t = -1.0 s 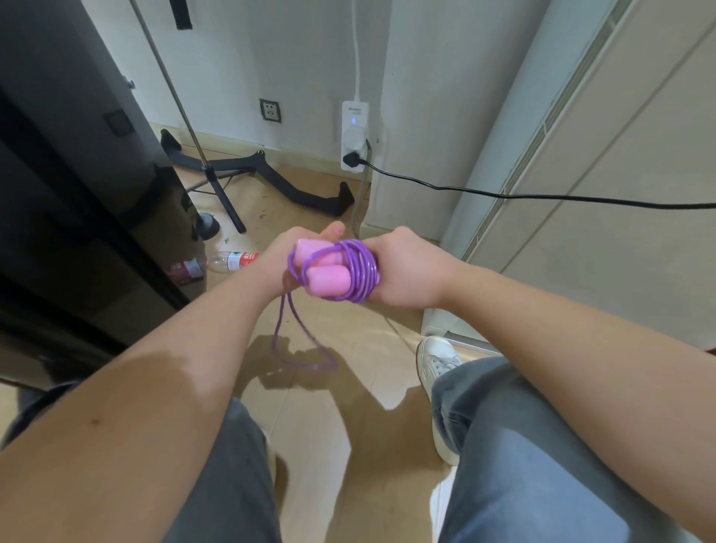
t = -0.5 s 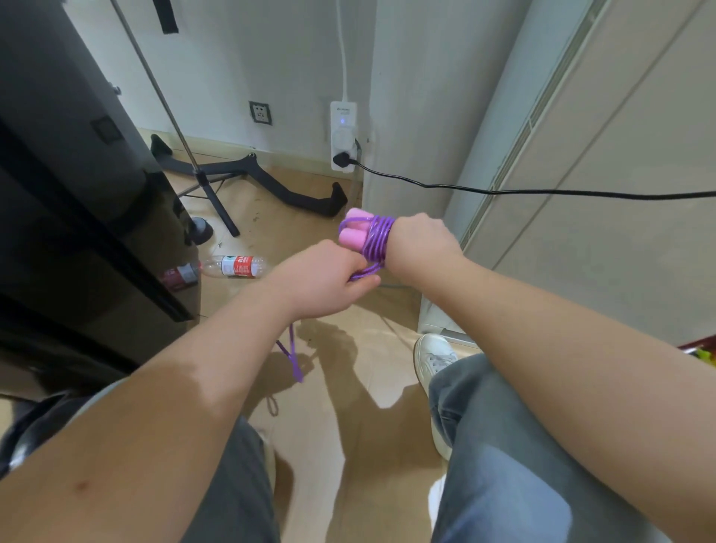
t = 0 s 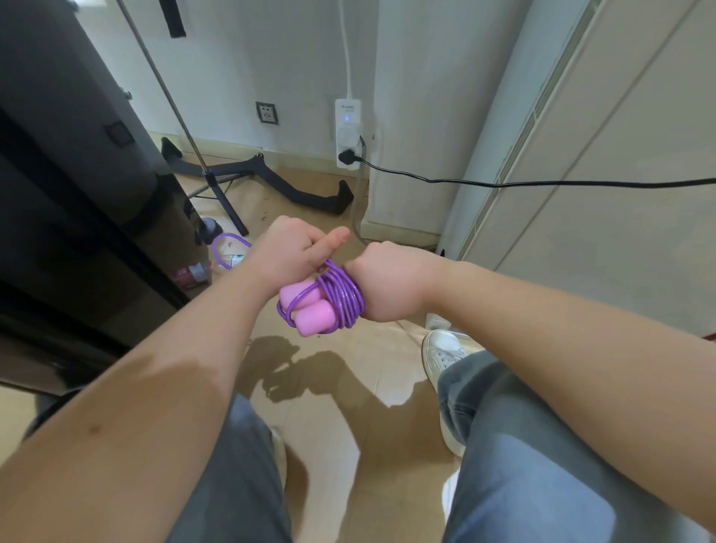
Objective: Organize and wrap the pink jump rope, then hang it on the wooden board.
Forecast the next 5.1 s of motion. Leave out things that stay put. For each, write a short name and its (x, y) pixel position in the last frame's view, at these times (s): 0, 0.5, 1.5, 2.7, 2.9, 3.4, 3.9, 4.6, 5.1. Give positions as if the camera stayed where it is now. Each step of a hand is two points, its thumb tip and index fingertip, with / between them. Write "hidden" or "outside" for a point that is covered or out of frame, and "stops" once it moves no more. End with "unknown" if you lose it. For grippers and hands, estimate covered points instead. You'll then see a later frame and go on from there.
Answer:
pink-handled jump rope with purple cord: (333, 299) (376, 209) (341, 292) (350, 275) (356, 265) (365, 246) (356, 248) (362, 249) (357, 272)
left hand: (345, 226)/(301, 263) (364, 243)/(355, 273) (352, 232)/(309, 263) (332, 228)/(332, 254) (340, 217)/(333, 220) (334, 224)/(341, 227) (320, 234)/(342, 212) (344, 232)/(347, 222) (343, 244)/(340, 268)
right hand: (353, 294)/(361, 292) (380, 227)/(401, 234) (360, 289)/(362, 284) (339, 259)/(338, 248) (360, 235)/(343, 234) (380, 219)/(362, 216) (368, 233)/(372, 248) (380, 224)/(365, 226) (344, 271)/(364, 221)

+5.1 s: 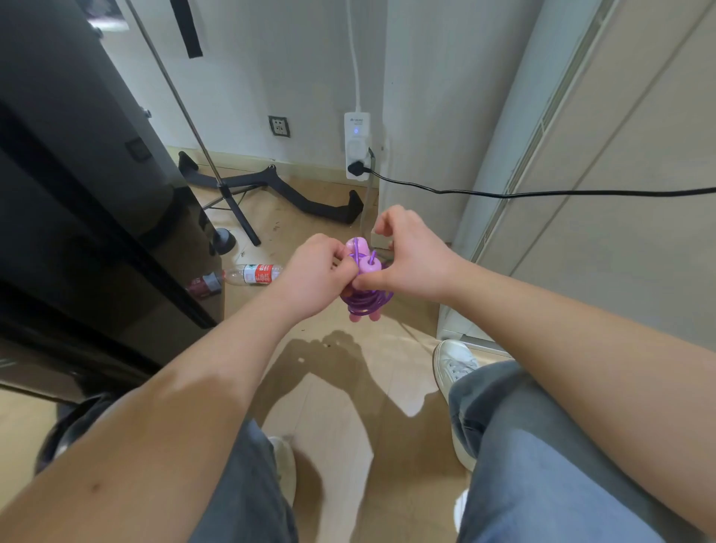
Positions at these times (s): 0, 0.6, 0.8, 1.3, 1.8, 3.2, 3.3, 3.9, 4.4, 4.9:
pink-handled jump rope with purple cord: (365, 284) (397, 267) (388, 281) (361, 317) (345, 302) outside outside outside outside outside
left hand: (350, 257)/(347, 281) (362, 258)/(365, 273) (368, 256)/(371, 268) (334, 265)/(340, 251) (327, 252)/(331, 242) outside outside outside outside outside
right hand: (351, 284)/(371, 234) (391, 280)/(381, 250) (385, 297)/(379, 274) (348, 279)/(363, 292) (345, 241)/(353, 255) outside outside outside outside outside

